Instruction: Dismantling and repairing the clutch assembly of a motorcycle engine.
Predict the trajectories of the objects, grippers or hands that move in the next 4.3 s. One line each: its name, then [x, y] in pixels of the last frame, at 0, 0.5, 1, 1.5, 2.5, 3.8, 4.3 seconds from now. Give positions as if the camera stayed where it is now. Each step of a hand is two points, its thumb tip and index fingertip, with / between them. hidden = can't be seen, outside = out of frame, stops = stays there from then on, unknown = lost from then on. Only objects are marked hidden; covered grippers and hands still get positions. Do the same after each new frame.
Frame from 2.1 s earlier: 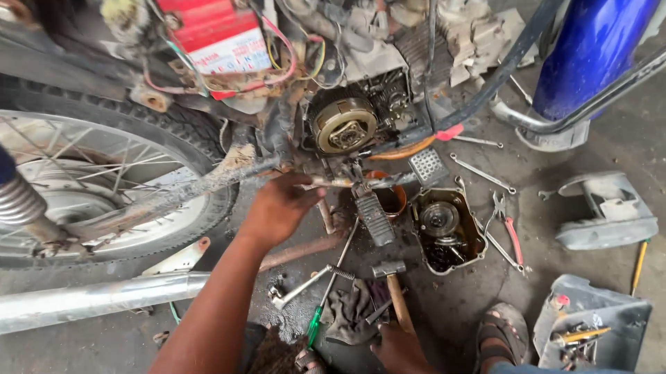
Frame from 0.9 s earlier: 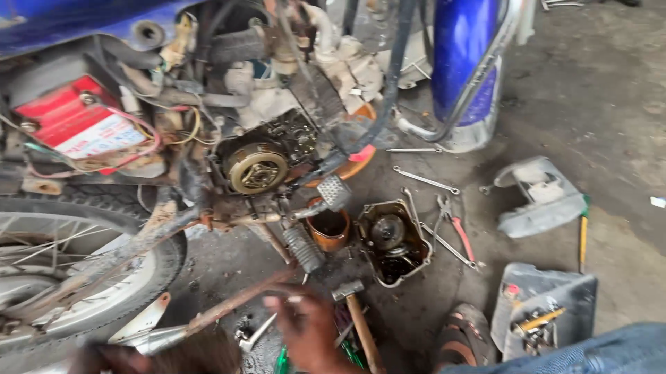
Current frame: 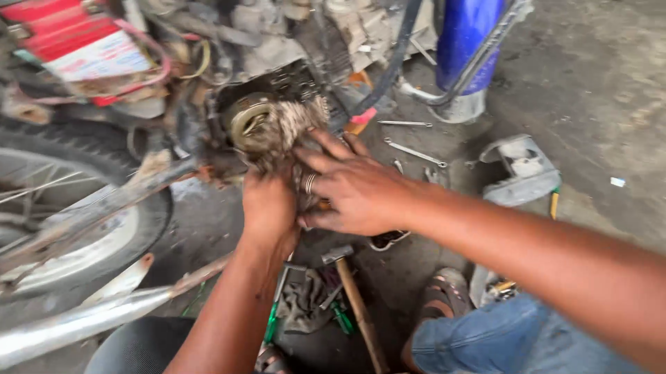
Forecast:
dirty brown rag: [286, 135] [240, 199] [252, 206] [234, 190] [281, 204] [280, 219] [266, 207]
left hand: [294, 168]/[308, 155] [233, 213]/[240, 204] [238, 208]/[244, 208] [239, 198]/[229, 178] [267, 203]/[274, 185] [275, 193]/[266, 202] [261, 212]/[260, 187]
right hand: [303, 216]/[308, 188] [578, 258]/[576, 266] [549, 255]/[555, 249] [396, 166]/[399, 153] [364, 160]/[366, 154] [366, 175]/[371, 164] [366, 166]/[368, 154]

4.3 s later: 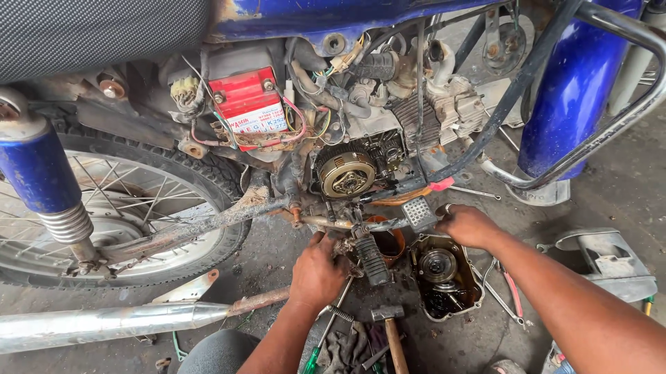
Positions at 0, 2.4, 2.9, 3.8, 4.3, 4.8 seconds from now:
T-handle socket wrench with green handle: hidden hidden hidden [445, 305] [402, 292] [409, 279]
small thin ring spanner: [476, 192] [483, 210] [485, 205] stops
right hand: [436, 225]/[438, 212] [469, 236]/[462, 232] [483, 209]/[479, 202] [442, 267]/[447, 271] [414, 368]/[410, 352] [418, 302]/[405, 296]

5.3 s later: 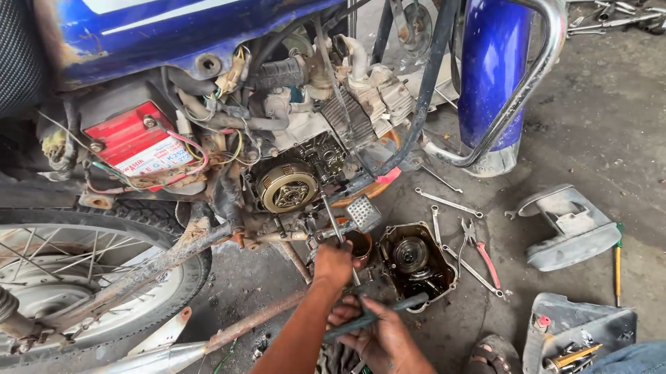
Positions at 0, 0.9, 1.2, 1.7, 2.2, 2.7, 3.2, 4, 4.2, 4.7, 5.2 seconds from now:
T-handle socket wrench with green handle: [355, 276] [365, 253] [367, 258] [369, 261] [363, 260] [367, 258] [369, 259] [359, 262] [357, 262] stops
left hand: [350, 241]/[347, 244] [393, 307]/[385, 299] [359, 271]/[353, 257] [360, 242]/[362, 238] [355, 238]/[360, 237] [355, 235]/[358, 236] [347, 230]/[355, 234] [345, 231]/[353, 231] [338, 231]/[346, 232] [335, 230]/[345, 231] [345, 238]/[352, 241]
right hand: [364, 296]/[346, 302] [385, 299]/[381, 295] [405, 301]/[400, 288] [416, 291]/[416, 275] [398, 317]/[393, 307] [387, 332]/[388, 301] [392, 337]/[389, 326] [366, 353]/[365, 309] [377, 328]/[386, 303] [356, 358]/[359, 340] [368, 319]/[362, 308]

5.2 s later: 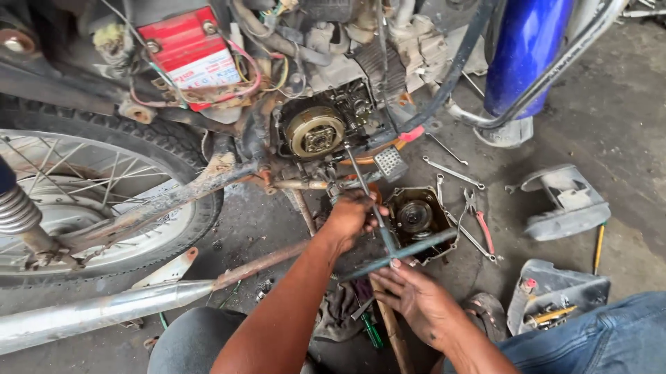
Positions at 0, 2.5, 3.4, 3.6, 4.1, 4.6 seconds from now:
T-handle socket wrench with green handle: [379, 219] [318, 211] [358, 221] [362, 223] [361, 235] [363, 234]
left hand: [371, 193]/[376, 197] [348, 210]/[349, 219] [356, 206]/[362, 214] [353, 204]/[361, 212] stops

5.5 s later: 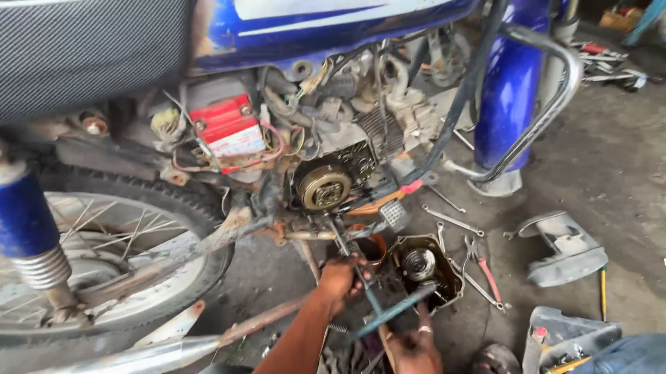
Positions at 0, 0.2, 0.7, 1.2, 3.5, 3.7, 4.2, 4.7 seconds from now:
right hand: [380, 341]/[401, 303] [389, 333]/[422, 299] [386, 330]/[420, 295] [380, 345]/[404, 317] outside/[389, 359] [386, 345]/[389, 332] [417, 317]/[415, 313] outside

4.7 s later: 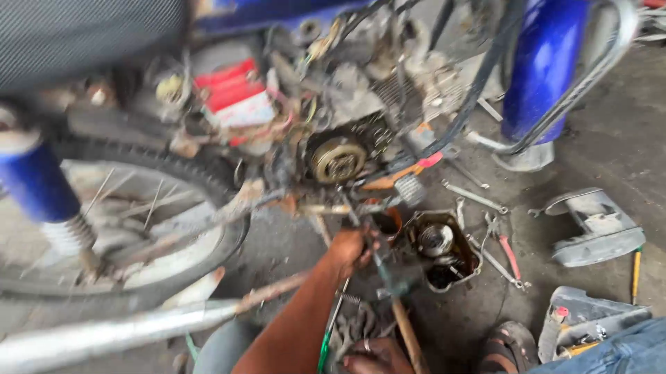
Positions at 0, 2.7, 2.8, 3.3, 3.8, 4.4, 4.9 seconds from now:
T-handle socket wrench with green handle: [377, 260] hidden hidden [382, 312] [382, 312] [382, 312] hidden
right hand: [379, 367]/[379, 366] [360, 174]/[353, 174] [358, 177]/[353, 175] [359, 174]/[351, 173] [356, 183]/[350, 177] [360, 183]/[357, 179] [347, 201]/[345, 196]

